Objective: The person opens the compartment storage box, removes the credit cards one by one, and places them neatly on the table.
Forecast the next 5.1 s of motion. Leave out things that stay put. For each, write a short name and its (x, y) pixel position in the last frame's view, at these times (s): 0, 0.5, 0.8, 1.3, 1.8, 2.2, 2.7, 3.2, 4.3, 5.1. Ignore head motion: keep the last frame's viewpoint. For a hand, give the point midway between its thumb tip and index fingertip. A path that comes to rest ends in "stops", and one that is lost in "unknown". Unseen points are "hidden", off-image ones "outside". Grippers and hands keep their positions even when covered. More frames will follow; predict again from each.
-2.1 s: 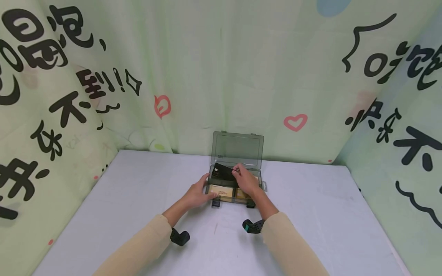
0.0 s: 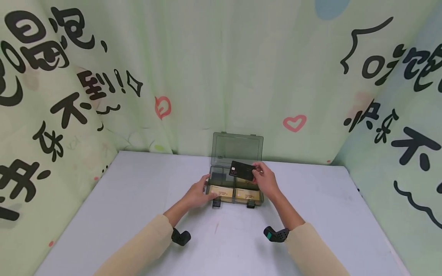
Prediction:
black credit card: (242, 171) (250, 173) (253, 174) (257, 174) (260, 174) (264, 175) (268, 175) (272, 176) (280, 180) (275, 185)
right hand: (257, 167) (264, 170) (268, 170) (272, 170) (275, 170) (278, 170) (282, 171) (287, 172) (294, 175) (289, 180)

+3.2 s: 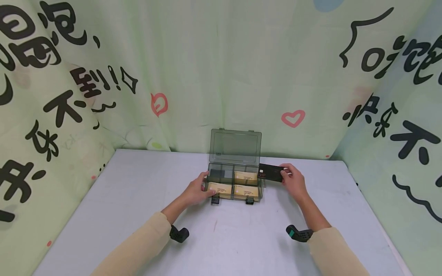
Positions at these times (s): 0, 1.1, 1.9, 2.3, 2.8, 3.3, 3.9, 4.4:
black credit card: (271, 172) (278, 176) (274, 181) stops
right hand: (285, 168) (293, 171) (287, 176) (286, 177) (285, 178) stops

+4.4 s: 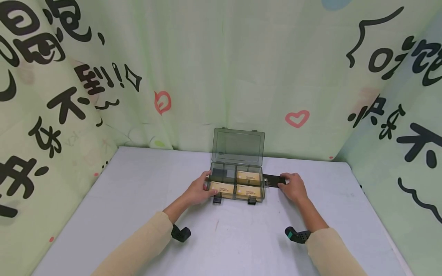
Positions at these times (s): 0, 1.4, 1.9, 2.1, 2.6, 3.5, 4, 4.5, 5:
right hand: (285, 179) (271, 172) (267, 173) (266, 173) (264, 173) (261, 173) stops

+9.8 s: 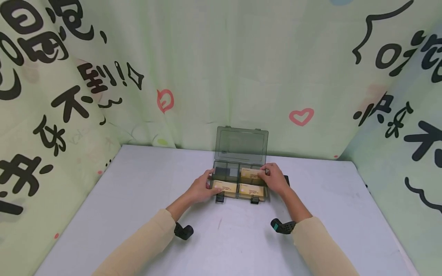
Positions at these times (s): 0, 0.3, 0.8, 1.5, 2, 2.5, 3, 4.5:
yellow credit card: (253, 175) (253, 173) (253, 170) (255, 167) (257, 165) (261, 167) (267, 169) (273, 174)
right hand: (264, 171) (265, 171) (265, 166) (269, 164) (271, 163) (275, 163) (280, 165) (287, 169)

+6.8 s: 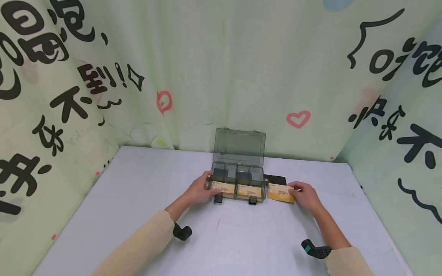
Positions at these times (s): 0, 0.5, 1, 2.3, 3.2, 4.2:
right hand: (293, 187) (290, 191) (288, 192) (284, 187) (273, 184) (266, 185)

